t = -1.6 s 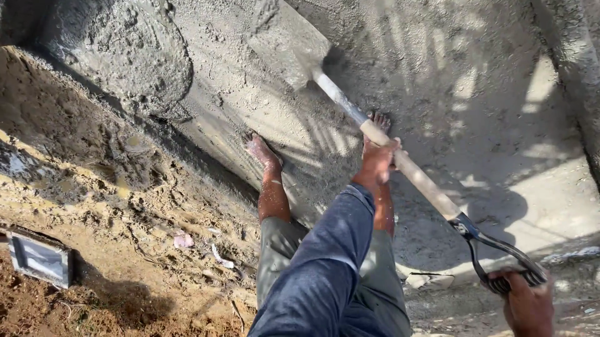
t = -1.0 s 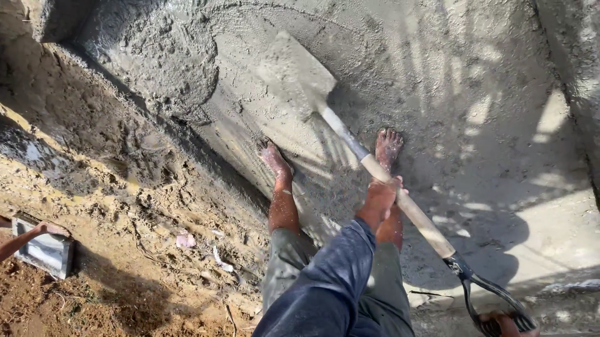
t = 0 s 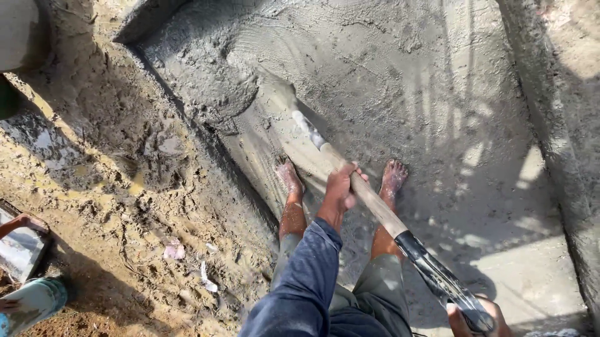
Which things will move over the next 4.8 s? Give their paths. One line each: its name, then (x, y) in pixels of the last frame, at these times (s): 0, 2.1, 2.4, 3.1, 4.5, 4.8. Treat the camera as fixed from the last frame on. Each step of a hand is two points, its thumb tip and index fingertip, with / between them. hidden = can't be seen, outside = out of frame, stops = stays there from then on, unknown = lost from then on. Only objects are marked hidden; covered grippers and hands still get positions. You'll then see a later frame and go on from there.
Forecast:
shovel with wooden shaft and black D-grip: (339, 164) (242, 278) (248, 241) (275, 183) (271, 191) (275, 189)
right hand: (449, 299)/(464, 290) (292, 303)/(296, 279) (296, 267)/(305, 237) (298, 152)/(314, 112) (268, 169)/(289, 122) (269, 159)/(290, 112)

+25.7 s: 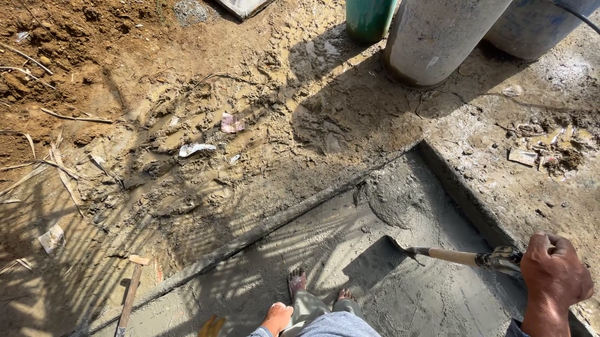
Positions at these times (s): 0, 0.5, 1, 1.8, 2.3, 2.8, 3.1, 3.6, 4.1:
shovel with wooden shaft and black D-grip: (441, 255) (441, 254) (445, 253) (456, 248) (463, 252) (460, 247) (468, 243) (458, 249) (458, 244)
right hand: (545, 243)/(550, 249) (542, 244)/(551, 248) (548, 240)/(552, 246) (556, 228)/(556, 236) (537, 229)/(540, 236) (511, 239)/(512, 248) (493, 237)/(500, 239) (483, 242)/(482, 240) (479, 240)/(484, 238)

